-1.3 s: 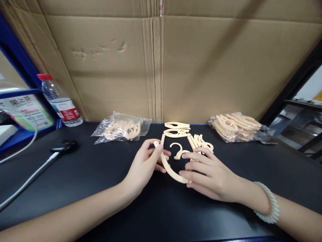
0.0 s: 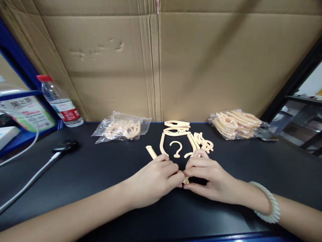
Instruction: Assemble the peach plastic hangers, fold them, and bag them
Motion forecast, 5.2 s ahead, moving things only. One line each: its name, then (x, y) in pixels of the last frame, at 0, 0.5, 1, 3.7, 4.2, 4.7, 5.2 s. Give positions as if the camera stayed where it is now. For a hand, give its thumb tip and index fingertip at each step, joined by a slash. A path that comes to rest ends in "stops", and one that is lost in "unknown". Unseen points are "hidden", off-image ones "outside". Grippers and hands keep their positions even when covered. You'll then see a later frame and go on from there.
peach hanger arm: (155, 158) (152, 142) (157, 150) hidden (156, 154) stops
peach hanger hook: (190, 157) (192, 154) (185, 146) (176, 146) stops
peach folding hanger body: (177, 124) (177, 124) (177, 124) (177, 124) (177, 123) (177, 124) (167, 136)
left hand: (183, 180)/(176, 186) (161, 155)/(165, 159) (158, 152)/(164, 153) (166, 148)/(171, 143) (172, 129)/(171, 124) (173, 125)/(172, 121) (164, 122)/(167, 123)
right hand: (185, 184)/(186, 184) (192, 158)/(187, 154) (184, 157)/(179, 154) (254, 207)/(234, 201) (206, 152)/(200, 146) (205, 138)/(202, 139) (201, 129)/(194, 136)

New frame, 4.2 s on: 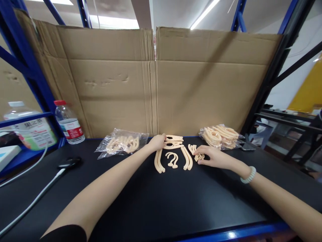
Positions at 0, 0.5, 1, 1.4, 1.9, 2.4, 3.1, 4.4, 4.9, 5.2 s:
peach folding hanger body: (173, 138) (173, 138) (164, 149) (163, 158) (166, 157) (175, 172) (165, 199) (163, 180) (165, 181) (167, 179)
small peach hanger extension: hidden hidden hidden hidden (178, 159) (199, 148) (197, 169) (203, 149) (199, 154) (199, 154)
left hand: (168, 142)/(167, 138) (169, 139)/(168, 136) (162, 137)/(164, 138) (160, 146)/(158, 145) (161, 155)/(164, 147) (174, 178)/(180, 172) (177, 176)/(180, 184) (171, 163)/(172, 161) (172, 165)/(174, 159) (161, 150)/(173, 158)
right hand: (198, 162)/(193, 157) (195, 149)/(194, 150) (191, 142)/(187, 149) (177, 173)/(174, 172) (187, 156)/(190, 168) (185, 162)/(185, 162) (182, 174)/(178, 176) (199, 152)/(197, 144) (181, 199)/(175, 190) (177, 197)/(177, 193)

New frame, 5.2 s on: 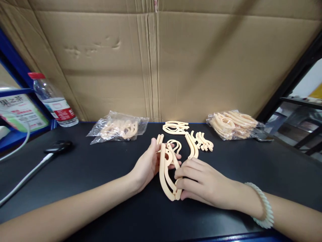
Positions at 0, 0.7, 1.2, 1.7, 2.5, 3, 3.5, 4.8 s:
peach folding hanger body: (166, 175) (166, 162) (165, 162) (163, 163) (164, 165) (163, 165) (167, 168) (169, 154)
peach hanger arm: (179, 177) (196, 147) (198, 147) (200, 143) (185, 147) stops
peach hanger hook: hidden (179, 157) (178, 156) (175, 155) (176, 156) (177, 157) (178, 171) (170, 174)
left hand: (159, 138)/(174, 147) (174, 153)/(174, 158) (173, 151)/(175, 163) (167, 150)/(169, 161) (170, 151)/(171, 163) (170, 151)/(171, 163) (174, 154)/(175, 160) (169, 155)/(174, 147)
right hand: (178, 195)/(178, 189) (185, 166)/(186, 168) (190, 165)/(188, 172) (199, 143)/(196, 141) (190, 156)/(185, 158) (186, 165)/(184, 161) (186, 171)/(176, 167) (188, 155)/(184, 155)

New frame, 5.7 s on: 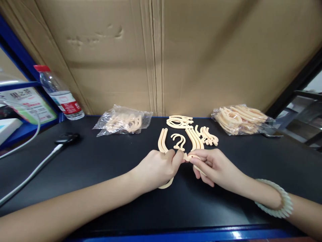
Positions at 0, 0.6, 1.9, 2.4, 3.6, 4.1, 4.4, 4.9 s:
peach folding hanger body: (169, 166) (157, 169) (173, 155) (166, 154) (149, 130) (153, 146) (153, 145) (157, 136)
small peach hanger extension: (198, 166) (212, 125) (212, 135) hidden hidden hidden hidden hidden
peach hanger hook: (169, 184) (165, 177) (195, 147) (197, 149) (195, 147) (194, 147) (194, 147) (179, 140)
left hand: (176, 160)/(177, 158) (174, 145)/(173, 154) (168, 138)/(159, 121) (185, 166)/(179, 167) (161, 141)/(158, 146) (154, 149)/(160, 154) (157, 140)/(158, 141) (167, 157)/(169, 149)
right hand: (188, 159)/(193, 170) (214, 125)/(207, 125) (191, 170)/(185, 163) (191, 167)/(187, 164) (194, 151)/(189, 147) (194, 150)/(188, 146) (195, 150)/(188, 145) (184, 148)/(178, 146)

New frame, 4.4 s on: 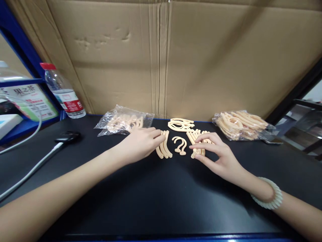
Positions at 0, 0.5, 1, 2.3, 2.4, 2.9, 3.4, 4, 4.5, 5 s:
peach folding hanger body: (158, 148) (162, 138) stops
peach hanger hook: (196, 151) (181, 143) stops
peach folding hanger: (180, 126) (180, 126) (180, 126) (180, 126) (180, 126) (181, 126) (183, 118) (187, 156) (176, 143) (179, 145)
small peach hanger extension: hidden hidden hidden hidden hidden hidden hidden hidden (188, 150) (207, 121)
left hand: (159, 143)/(160, 143) (168, 159)/(171, 152) (170, 155)/(170, 152) (168, 147)/(170, 145) (167, 142)/(170, 140) (179, 129)/(179, 123) (180, 123)/(179, 117) (180, 150)/(183, 148) (163, 132)/(166, 130) (169, 142)/(176, 140)
right hand: (197, 154)/(191, 149) (186, 152)/(180, 149) (195, 151)/(188, 144) (207, 139)/(202, 136) (206, 139)/(201, 137) (208, 134)/(204, 135) (211, 130)/(206, 130) (195, 156)/(198, 158) (203, 144)/(204, 148) (205, 141)/(206, 138)

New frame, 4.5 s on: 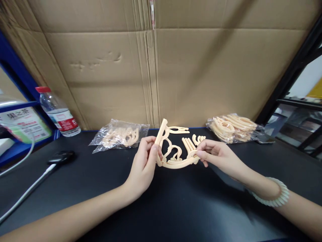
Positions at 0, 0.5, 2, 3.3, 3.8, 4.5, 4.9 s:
peach folding hanger: (170, 155) (173, 157) (166, 203) (168, 178) (169, 177) (173, 171) (173, 171)
small peach hanger extension: (181, 161) (197, 131) (213, 190) (207, 144) (208, 149) stops
left hand: (157, 145)/(160, 142) (163, 154)/(170, 152) (185, 179)/(178, 192) (175, 158)/(176, 154) (167, 145)/(180, 155) (175, 155)/(175, 164) (176, 155)/(174, 165)
right hand: (195, 153)/(198, 157) (197, 150)/(200, 146) (195, 181)/(188, 183) (205, 142)/(200, 135) (182, 196)/(175, 198) (189, 174)/(189, 179) (191, 173)/(190, 182)

